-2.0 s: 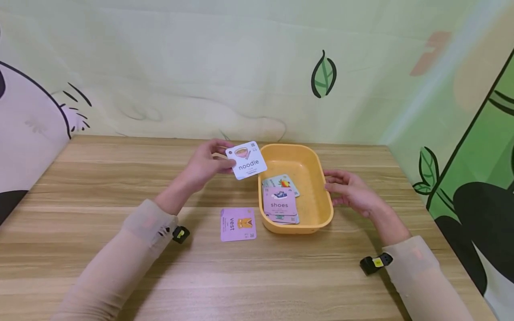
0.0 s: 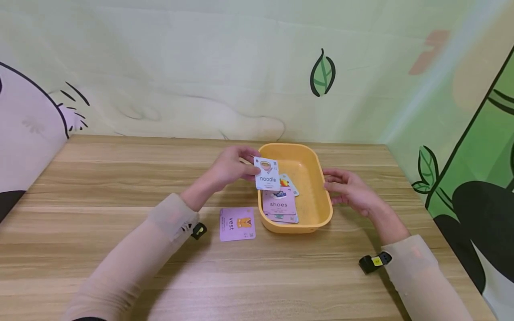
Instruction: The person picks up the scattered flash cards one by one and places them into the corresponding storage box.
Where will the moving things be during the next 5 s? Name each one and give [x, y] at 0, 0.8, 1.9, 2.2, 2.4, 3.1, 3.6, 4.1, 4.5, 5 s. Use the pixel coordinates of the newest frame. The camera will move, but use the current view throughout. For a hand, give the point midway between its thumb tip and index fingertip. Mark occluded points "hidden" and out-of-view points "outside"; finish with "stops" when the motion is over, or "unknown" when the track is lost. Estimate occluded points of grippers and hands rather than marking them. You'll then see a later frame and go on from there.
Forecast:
white noodle flash card: [267, 174] [275, 195] stops
purple vest flash card: [238, 224] [238, 224] [238, 224] [238, 224] [238, 224] [236, 218] [232, 211] [231, 205] [231, 202] [231, 181]
left hand: [258, 165] [265, 174] [243, 205] [239, 214] [238, 217] [233, 214] [229, 203] [226, 195] [226, 191] [224, 174]

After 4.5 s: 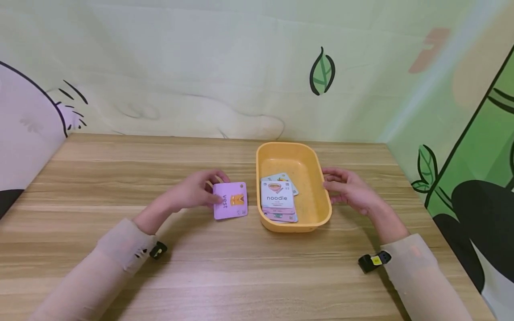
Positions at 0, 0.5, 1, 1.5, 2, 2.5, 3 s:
purple vest flash card: [230, 201] [230, 180] [239, 171] [262, 183] [276, 191] [278, 199] [282, 210]
left hand: [225, 190] [223, 173] [231, 166] [253, 176] [267, 182] [273, 189] [271, 189]

